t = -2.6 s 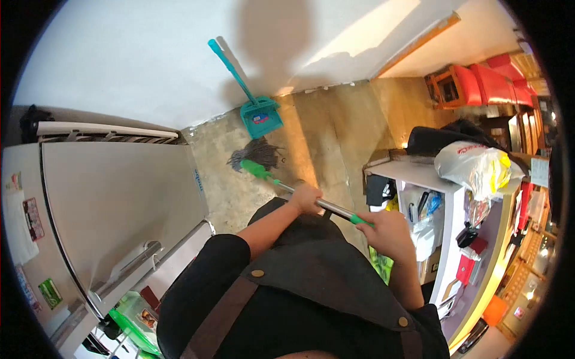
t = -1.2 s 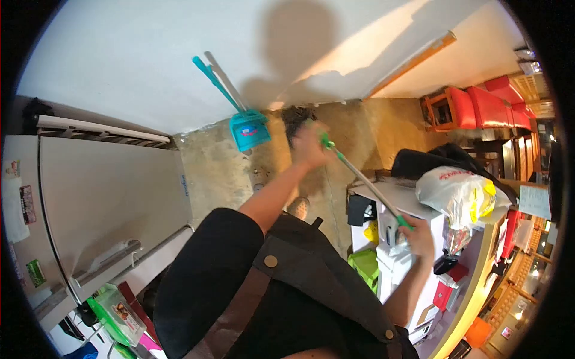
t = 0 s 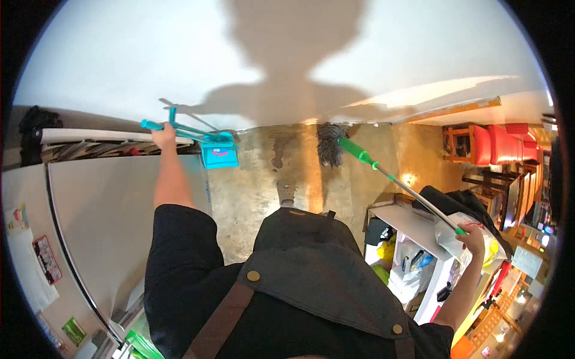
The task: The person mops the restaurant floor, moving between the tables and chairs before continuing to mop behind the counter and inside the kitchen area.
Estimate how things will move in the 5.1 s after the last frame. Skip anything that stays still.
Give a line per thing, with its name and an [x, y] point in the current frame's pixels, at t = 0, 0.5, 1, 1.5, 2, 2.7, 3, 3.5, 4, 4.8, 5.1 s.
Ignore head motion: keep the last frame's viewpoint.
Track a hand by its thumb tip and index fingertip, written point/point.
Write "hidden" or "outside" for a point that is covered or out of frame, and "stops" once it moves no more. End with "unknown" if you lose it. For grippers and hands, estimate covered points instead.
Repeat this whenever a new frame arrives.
green-handled string mop: [377, 168] [376, 161] [359, 158] [345, 166] [381, 164] [346, 217] [279, 233] [388, 259] [274, 287] [343, 314] [273, 318]
left hand: [165, 117]/[162, 121] [251, 114]/[230, 108] [388, 186]/[389, 184] [356, 175]/[350, 180] [413, 185]/[410, 184] [366, 227]/[363, 221] [304, 234]/[298, 233] [409, 268]/[406, 266] [304, 283]/[303, 280] [364, 312]/[364, 309] [300, 313]/[297, 312]
right hand: [459, 236]/[459, 224] [452, 226]/[457, 214] [441, 214]/[437, 203] [404, 209]/[398, 201] [457, 203]/[449, 192] [422, 259]/[415, 252] [344, 262]/[340, 259] [430, 310]/[428, 302] [335, 319]/[329, 313] outside/[368, 355] [321, 347]/[319, 344]

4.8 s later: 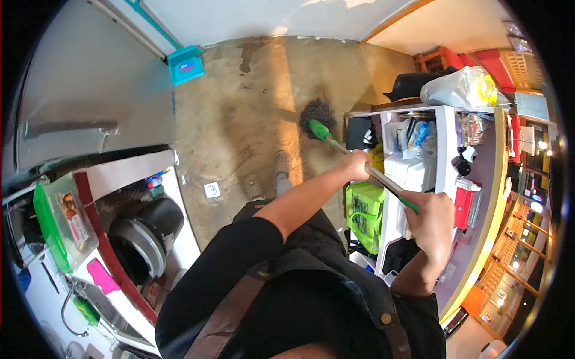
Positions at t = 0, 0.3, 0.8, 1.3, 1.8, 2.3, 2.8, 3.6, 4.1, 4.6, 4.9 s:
green-handled string mop: [336, 144] [229, 178] [354, 204] [290, 234] [306, 231] [340, 254] [278, 287] [365, 279] [322, 312] [310, 304] [370, 302]
left hand: [366, 169]/[366, 166] [272, 188]/[267, 187] [388, 222]/[385, 219] [327, 238]/[326, 232] [348, 239]/[346, 235] [366, 262]/[366, 259] [300, 273]/[296, 270] [384, 282]/[384, 279] [337, 300]/[336, 298] [329, 292]/[327, 290] [387, 301]/[381, 300]
right hand: [414, 209]/[408, 191] [312, 221]/[308, 215] [425, 270]/[424, 258] [378, 285]/[372, 277] [394, 275]/[390, 266] [396, 312]/[397, 303] [341, 315]/[336, 310] [408, 323]/[406, 317] [368, 341]/[364, 339] [361, 324]/[359, 320] [396, 340]/[398, 336]

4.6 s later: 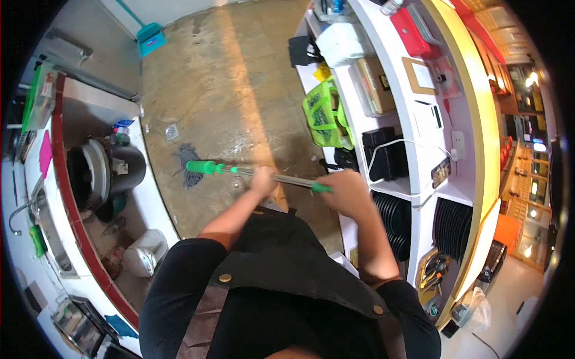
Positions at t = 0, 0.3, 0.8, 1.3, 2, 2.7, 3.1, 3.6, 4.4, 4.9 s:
green-handled string mop: [234, 170] [336, 160] [219, 205] [242, 215] [263, 259] [318, 257] [329, 271] [230, 289] [346, 274] [364, 303]
left hand: [278, 177]/[275, 175] [377, 179]/[367, 181] [264, 212]/[261, 206] [291, 222]/[288, 215] [304, 262]/[303, 257] [352, 262]/[354, 257] [354, 271]/[354, 268] [254, 281]/[249, 280] [334, 296]/[335, 292] [338, 314]/[340, 313]
right hand: [327, 189]/[320, 181] [417, 220]/[416, 207] [307, 241]/[297, 233] [340, 250]/[329, 244] [342, 320]/[336, 312] [390, 310]/[388, 302] [378, 324]/[377, 316] [287, 313]/[285, 311] [362, 339]/[365, 333] [358, 351]/[361, 347]

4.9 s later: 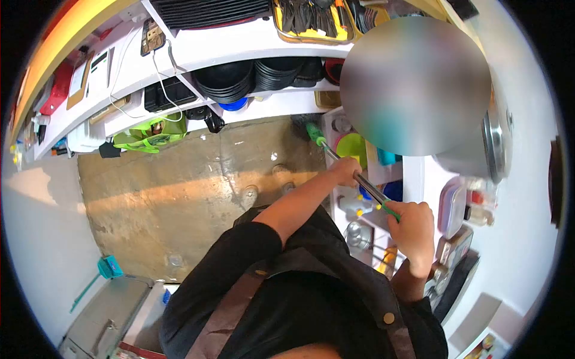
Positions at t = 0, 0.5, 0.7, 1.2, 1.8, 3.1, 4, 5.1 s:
green-handled string mop: [331, 151] [227, 197] [278, 199] [356, 217] [344, 299] [343, 304] [337, 311] [292, 295]
left hand: [352, 181]/[352, 177] [251, 204]/[248, 202] [305, 212]/[305, 207] [343, 243]/[346, 242] [314, 316]/[314, 315] [316, 312]/[317, 310] [308, 321]/[310, 315] [266, 297]/[272, 296]
right hand: [393, 216]/[391, 203] [291, 239]/[292, 237] [362, 249]/[356, 243] [361, 296]/[367, 289] outside/[328, 358] outside outside [280, 354]/outside

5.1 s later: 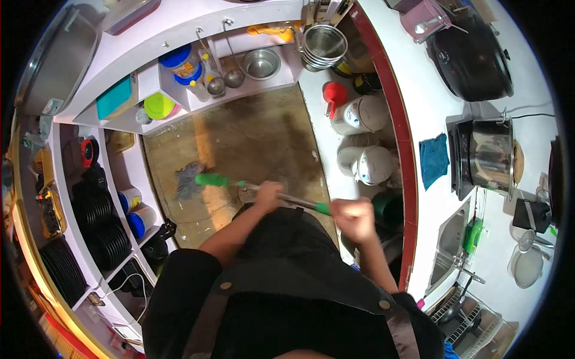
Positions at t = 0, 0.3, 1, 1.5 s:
green-handled string mop: [243, 184] [335, 162] [231, 248] [348, 235]
left hand: [280, 199]/[279, 191] [363, 192]/[364, 188] [261, 244]/[258, 240] [367, 238]/[369, 235]
right hand: [335, 214]/[352, 217] [408, 234]/[414, 253] [296, 277]/[309, 279] [404, 287]/[406, 301]

